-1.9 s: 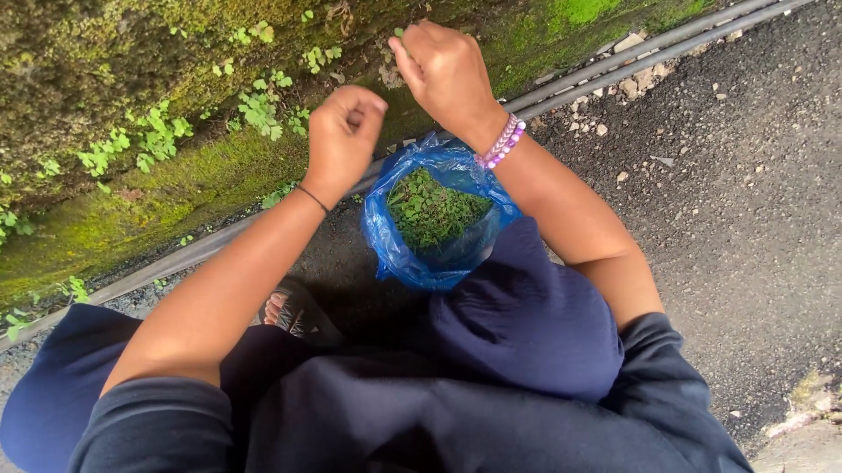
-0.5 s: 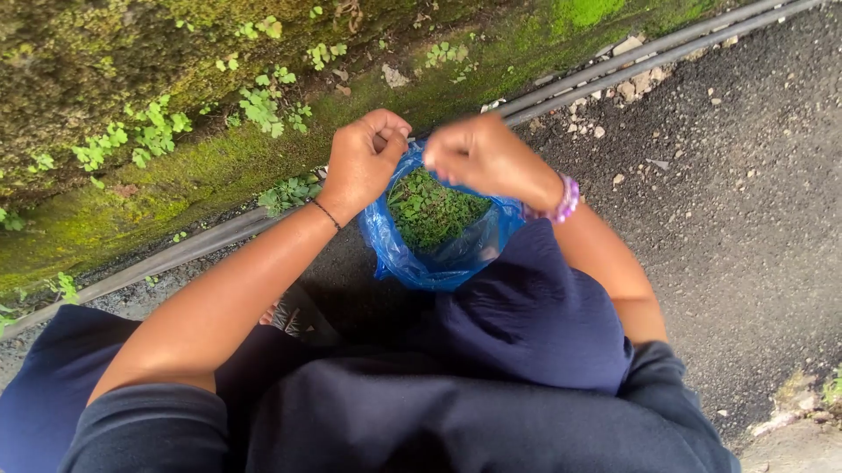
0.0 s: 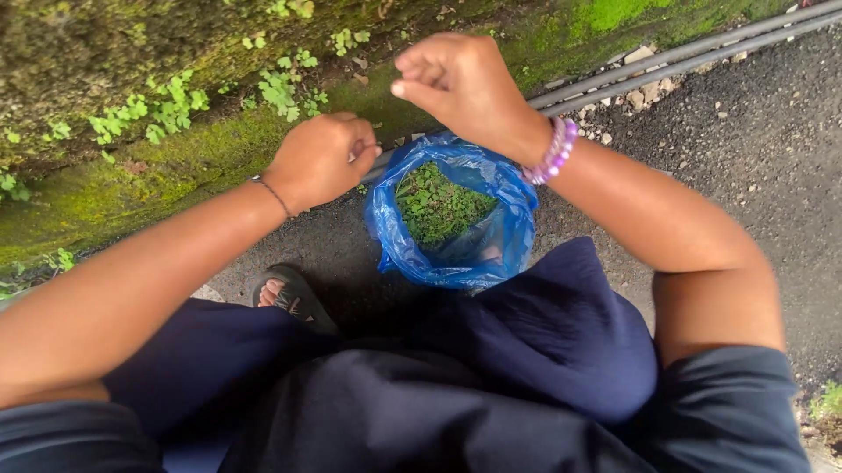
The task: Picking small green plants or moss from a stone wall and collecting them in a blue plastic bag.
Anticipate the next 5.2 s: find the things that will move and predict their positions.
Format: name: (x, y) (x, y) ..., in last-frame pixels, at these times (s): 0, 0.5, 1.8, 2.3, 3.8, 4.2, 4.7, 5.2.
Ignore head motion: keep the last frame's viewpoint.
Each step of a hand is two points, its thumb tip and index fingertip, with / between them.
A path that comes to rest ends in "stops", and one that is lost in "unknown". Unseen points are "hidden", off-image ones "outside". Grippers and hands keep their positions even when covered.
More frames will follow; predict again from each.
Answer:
blue plastic bag: (451, 213) (451, 213) (448, 210) (428, 219) (350, 231) stops
left hand: (375, 149)/(371, 159) (350, 154)/(352, 162) (395, 233)/(374, 241) (381, 241)/(365, 244) (307, 249)/(290, 232) (297, 229)/(283, 212) (299, 224)/(278, 205) (295, 220)/(278, 192)
right hand: (396, 89)/(400, 77) (357, 60)/(365, 54) (485, 213)/(513, 199) (459, 201)/(467, 183) (295, 76)/(302, 103) (336, 162)/(337, 175) (275, 97)/(291, 103) (338, 122)/(330, 144)

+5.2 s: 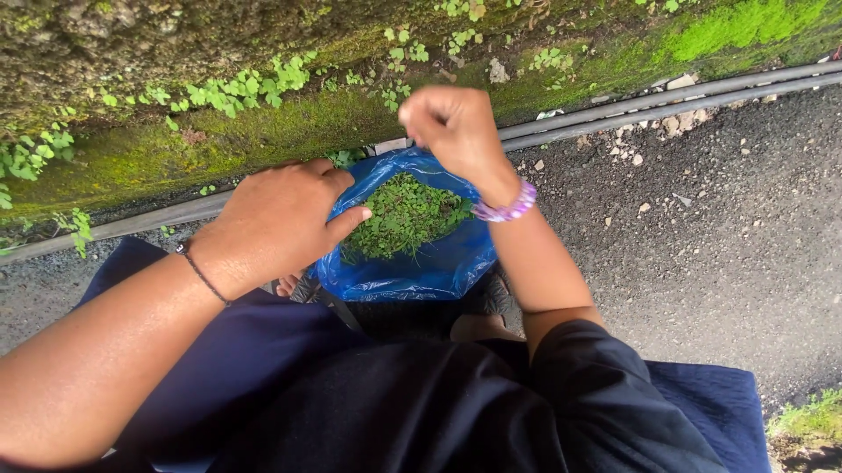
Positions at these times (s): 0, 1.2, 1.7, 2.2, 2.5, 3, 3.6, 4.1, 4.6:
left hand: (365, 214)/(344, 181) (363, 217)/(344, 182) (365, 218)/(344, 186) (365, 221)/(345, 185) (369, 207)/(356, 171) (358, 179)/(351, 147) (378, 91)/(377, 101) (353, 78)/(361, 91) (371, 169)/(369, 173)
right hand: (414, 117)/(404, 138) (401, 195)/(422, 196) (400, 57)/(398, 68) (415, 114)/(410, 135) (435, 101)/(443, 127) (453, 74)/(444, 94) (466, 95)/(469, 101) (475, 88)/(477, 92) (463, 82)/(468, 84)

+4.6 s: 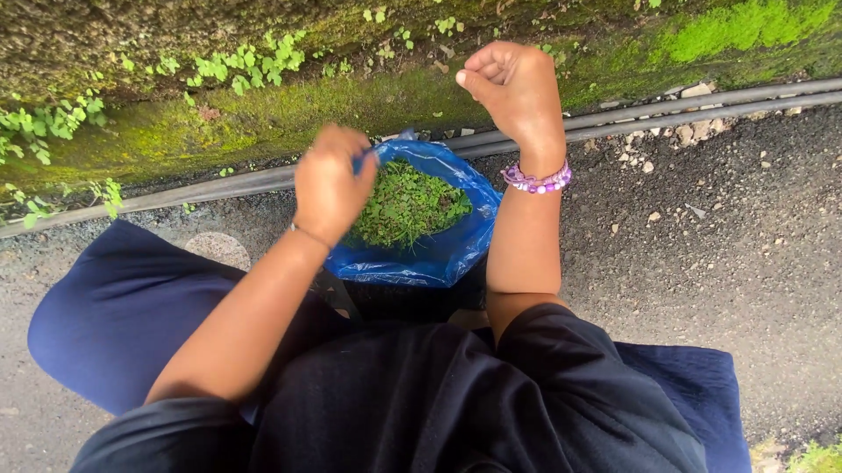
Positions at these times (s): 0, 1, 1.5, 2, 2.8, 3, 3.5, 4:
left hand: (371, 153)/(369, 157) (362, 111)/(355, 123) (324, 68)/(323, 77) (366, 188)/(368, 196) (410, 178)/(399, 165) (407, 173)/(396, 159) (378, 125)/(374, 115) (374, 125)/(369, 115)
right hand: (458, 72)/(463, 74) (457, 76)/(461, 78) (464, 80)/(468, 80) (463, 60)/(467, 58) (454, 22)/(451, 38) (457, 35)/(456, 55) (390, 78)/(408, 71) (407, 49)/(403, 66)

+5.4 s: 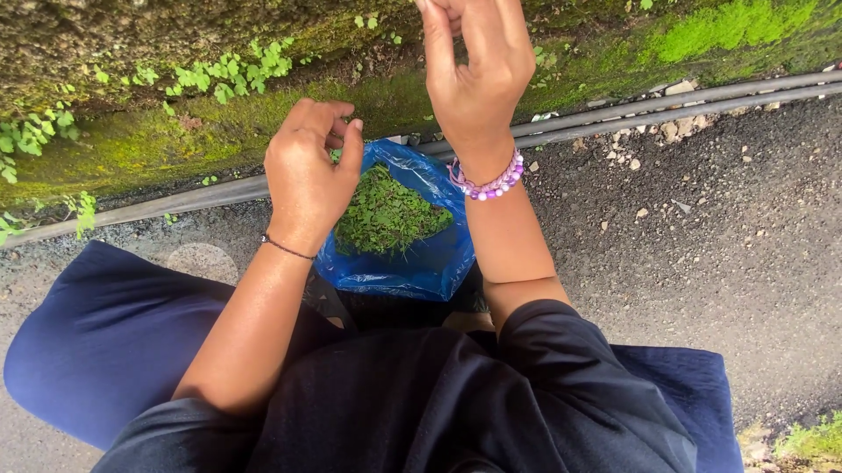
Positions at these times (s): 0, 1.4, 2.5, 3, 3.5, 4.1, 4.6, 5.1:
left hand: (352, 121)/(352, 114) (246, 165)/(230, 147) (232, 141)/(241, 135) (230, 123)/(236, 131) (234, 129)/(240, 135) (238, 122)/(240, 114) (235, 120)/(241, 118) (233, 89)/(217, 81)
right hand: outside (333, 150)/(347, 150) (365, 214)/(370, 214) (267, 85)/(302, 102) (287, 87)/(303, 117) (260, 118)/(285, 105) (252, 81)/(278, 114) (391, 247)/(407, 233)

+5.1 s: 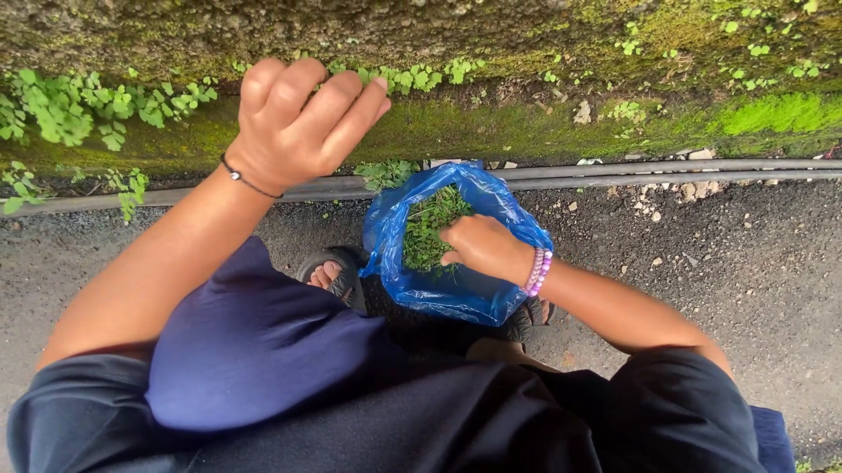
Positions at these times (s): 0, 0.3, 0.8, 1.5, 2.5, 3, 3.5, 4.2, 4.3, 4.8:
left hand: (390, 96)/(378, 85) (377, 84)/(376, 74) (362, 84)/(364, 92) (445, 242)/(423, 246) (399, 78)/(387, 90) (421, 250)/(407, 240) (386, 88)/(397, 87) (393, 125)/(403, 129) (418, 196)/(424, 199) (377, 103)/(387, 111)
right hand: (439, 265)/(456, 254) (423, 243)/(438, 242) (443, 105)/(445, 99) (448, 67)/(454, 80) (437, 142)/(439, 140) (415, 88)/(426, 83) (427, 106)/(433, 108) (461, 84)/(479, 82) (454, 72)/(476, 73) (457, 95)/(460, 107)

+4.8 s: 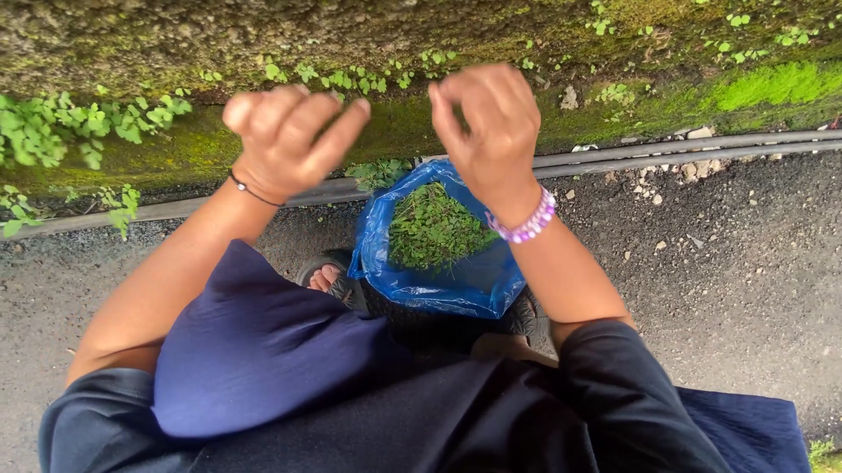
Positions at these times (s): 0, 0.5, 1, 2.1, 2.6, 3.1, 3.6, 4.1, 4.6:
left hand: (356, 103)/(367, 110) (339, 76)/(342, 77) (408, 224)/(408, 223) (321, 94)/(331, 95) (415, 225)/(401, 221) (301, 94)/(288, 91) (282, 67)/(268, 63) (284, 68)/(278, 62) (384, 234)/(394, 224)
right hand: (435, 89)/(440, 101) (385, 118)/(394, 113) (375, 82)/(369, 80) (377, 93)/(386, 91) (378, 83)/(383, 85) (411, 152)/(419, 155) (402, 78)/(407, 86) (405, 192)/(415, 194) (330, 81)/(304, 74)

